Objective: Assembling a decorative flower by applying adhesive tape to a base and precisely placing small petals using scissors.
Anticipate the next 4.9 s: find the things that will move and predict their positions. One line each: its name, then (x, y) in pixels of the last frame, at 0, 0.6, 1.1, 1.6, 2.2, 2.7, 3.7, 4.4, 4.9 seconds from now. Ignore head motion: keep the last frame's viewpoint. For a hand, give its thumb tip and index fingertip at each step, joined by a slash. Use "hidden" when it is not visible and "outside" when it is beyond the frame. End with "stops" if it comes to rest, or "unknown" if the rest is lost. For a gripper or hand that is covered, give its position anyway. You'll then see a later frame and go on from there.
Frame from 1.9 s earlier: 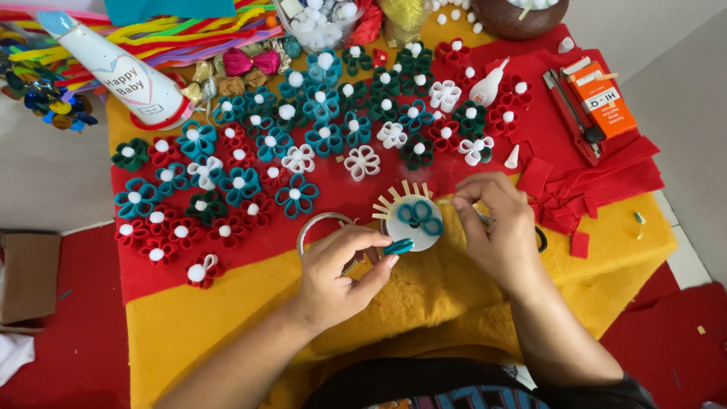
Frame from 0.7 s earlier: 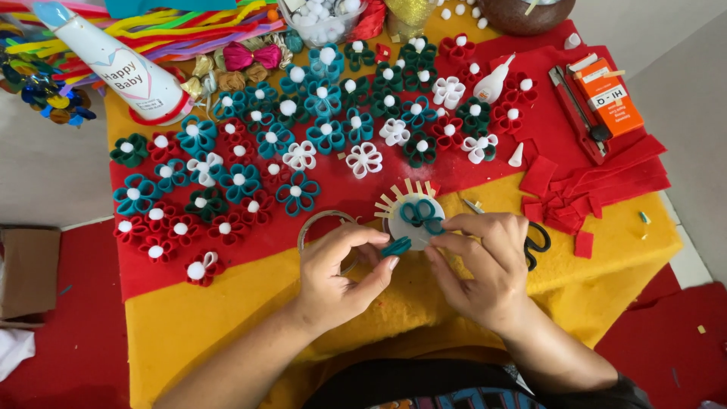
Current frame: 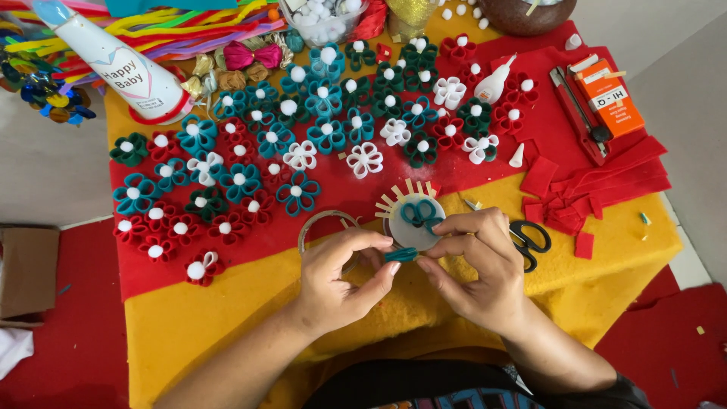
black-handled scissors: (520, 237) (520, 237) (520, 237) (520, 237) (510, 236) (516, 265) (458, 282) stops
left hand: (396, 258)/(392, 240) (397, 259)/(397, 245) (397, 261)/(397, 244) (391, 258)/(388, 240) (391, 258)/(379, 232) (391, 264)/(375, 230) (394, 269)/(379, 231) stops
right hand: (420, 254)/(429, 251) (412, 258)/(423, 262) (411, 262)/(426, 266) (413, 260)/(428, 251) (514, 259)/(529, 238) (492, 288)/(508, 254) (439, 327)/(459, 285) (438, 330)/(458, 287) (436, 333)/(454, 281)

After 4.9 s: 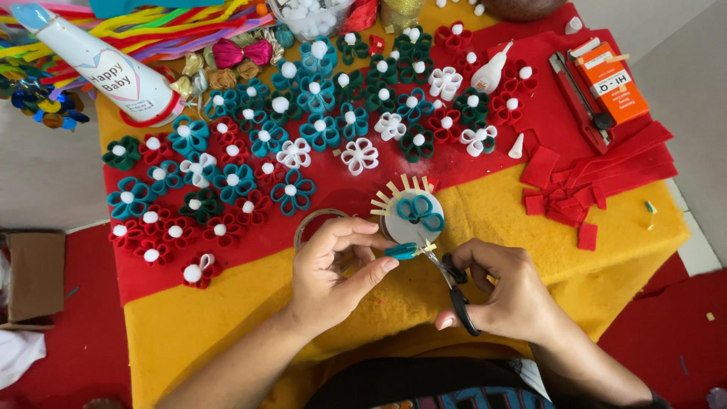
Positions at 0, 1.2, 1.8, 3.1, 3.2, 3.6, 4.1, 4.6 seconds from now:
teal felt petal pair: (401, 251) (394, 248) (392, 245) (385, 252) (384, 251) (385, 252) (380, 251) (363, 242)
black-handled scissors: (451, 281) (470, 264) (446, 273) (435, 277) (435, 277) (433, 279) (430, 279) (492, 229)
small cream strip of adhesive tape: (427, 249) (452, 237) (422, 242) (410, 251) (410, 251) (409, 252) (409, 252) (382, 243)
left hand: (390, 268)/(374, 230) (388, 259)/(372, 227) (385, 264)/(374, 234) (391, 270)/(374, 254) (390, 270)/(372, 256) (389, 269)/(370, 258) (384, 270)/(363, 258) (371, 255)/(345, 240)
right hand: (434, 328)/(451, 275) (450, 286)/(478, 263) (430, 302)/(454, 277) (421, 305)/(445, 281) (421, 305)/(446, 280) (420, 307)/(445, 282) (416, 309)/(441, 282) (480, 246)/(509, 231)

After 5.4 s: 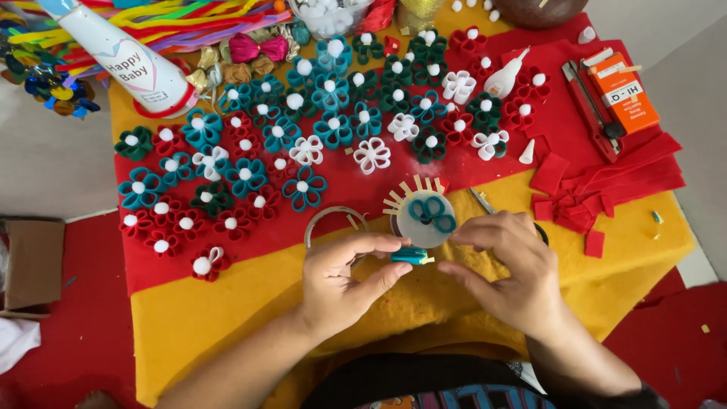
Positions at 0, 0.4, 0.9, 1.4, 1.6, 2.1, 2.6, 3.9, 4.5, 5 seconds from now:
single teal felt petal: (444, 224) (446, 222) (450, 236) (449, 238) (445, 242) (440, 248) (437, 253) (420, 269) stops
left hand: (410, 266)/(401, 243) (407, 260)/(406, 250) (412, 267)/(409, 263) (411, 274)/(410, 266) (410, 274)/(412, 264) (408, 272)/(408, 262) (405, 267)/(403, 255) (407, 274)/(407, 263) stops
right hand: (440, 261)/(451, 234) (442, 230)/(451, 209) (449, 248)/(457, 231) (449, 252)/(459, 234) (445, 255)/(454, 233) (441, 266)/(450, 248) (435, 274)/(446, 252) (438, 269)/(428, 268) (437, 266)/(428, 266) (426, 267)/(430, 261)

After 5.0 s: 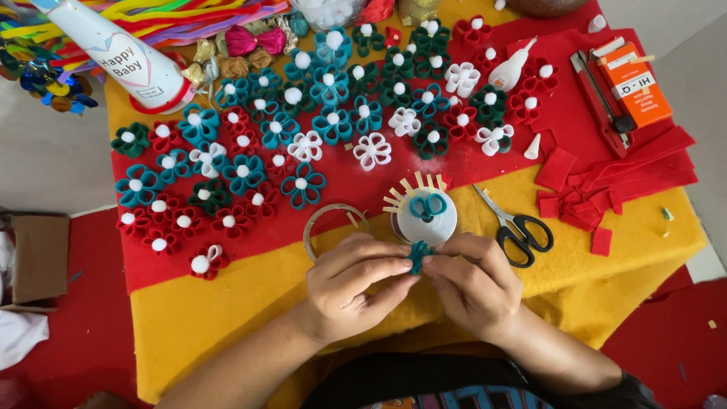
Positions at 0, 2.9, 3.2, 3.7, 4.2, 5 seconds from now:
teal felt petal pair: (417, 253) (418, 241) (416, 236) (415, 236) (412, 243) (420, 226)
single teal felt petal: (421, 264) (427, 256) (433, 242) (460, 234) (440, 262) (404, 243)
left hand: (414, 273)/(409, 262) (408, 261)/(410, 249) (405, 252)/(410, 245) (397, 241)/(406, 243) (421, 273)/(410, 246) (402, 260)/(400, 246)
right hand: (426, 263)/(431, 257) (430, 303)/(441, 291) (424, 256)/(436, 252) (463, 240)/(467, 241) (442, 272)/(452, 270) (500, 254)/(511, 237)

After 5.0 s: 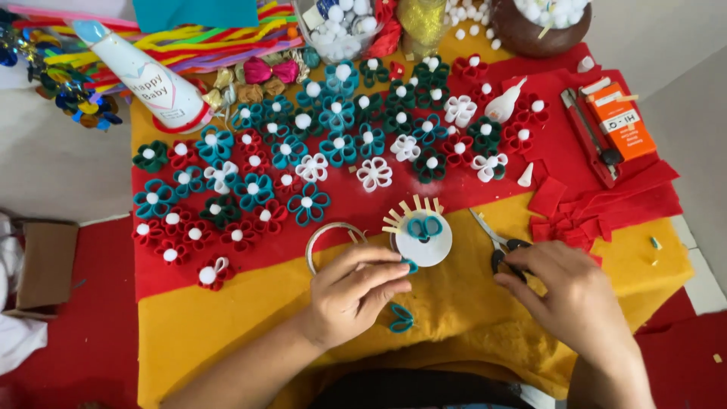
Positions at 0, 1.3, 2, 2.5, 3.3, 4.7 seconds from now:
single teal felt petal: (409, 266) (390, 264) (409, 272) (438, 288) (458, 281) (469, 280)
black-handled scissors: (504, 248) (504, 248) (543, 254) (535, 288) (499, 336) (494, 334)
left hand: (407, 282)/(406, 269) (385, 265)/(384, 248) (405, 288)/(404, 270) (431, 301)/(433, 284) (454, 299)/(444, 283) (467, 302)/(464, 285)
right hand: (500, 281)/(509, 264) (495, 256)/(507, 240) (544, 277)/(559, 254) (504, 304)/(531, 281) (471, 370)/(478, 330) (470, 369)/(482, 327)

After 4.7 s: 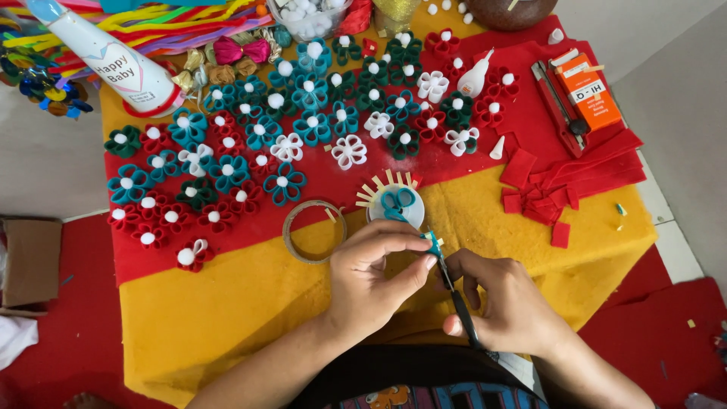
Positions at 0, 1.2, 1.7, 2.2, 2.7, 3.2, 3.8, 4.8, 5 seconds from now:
single teal felt petal: (433, 243) (441, 246) (440, 245) (444, 245) (454, 254) (453, 253) (457, 259) (450, 255) (449, 255)
black-handled scissors: (453, 291) (463, 291) (461, 289) (465, 287) (471, 293) (470, 291) (474, 293) (469, 288) (473, 282)
left hand: (432, 265)/(428, 248) (439, 265)/(434, 246) (439, 264)/(435, 245) (444, 264)/(440, 245) (453, 274)/(449, 255) (452, 272)/(448, 251) (454, 278)/(450, 257) (450, 273)/(445, 252) (448, 272)/(445, 253)
right hand: (437, 328)/(451, 290) (450, 331)/(453, 296) (446, 328)/(456, 301) (450, 323)/(473, 308) (461, 326)/(466, 304) (456, 322)/(474, 308) (463, 325)/(467, 302) (447, 316)/(472, 302) (451, 311)/(475, 297)

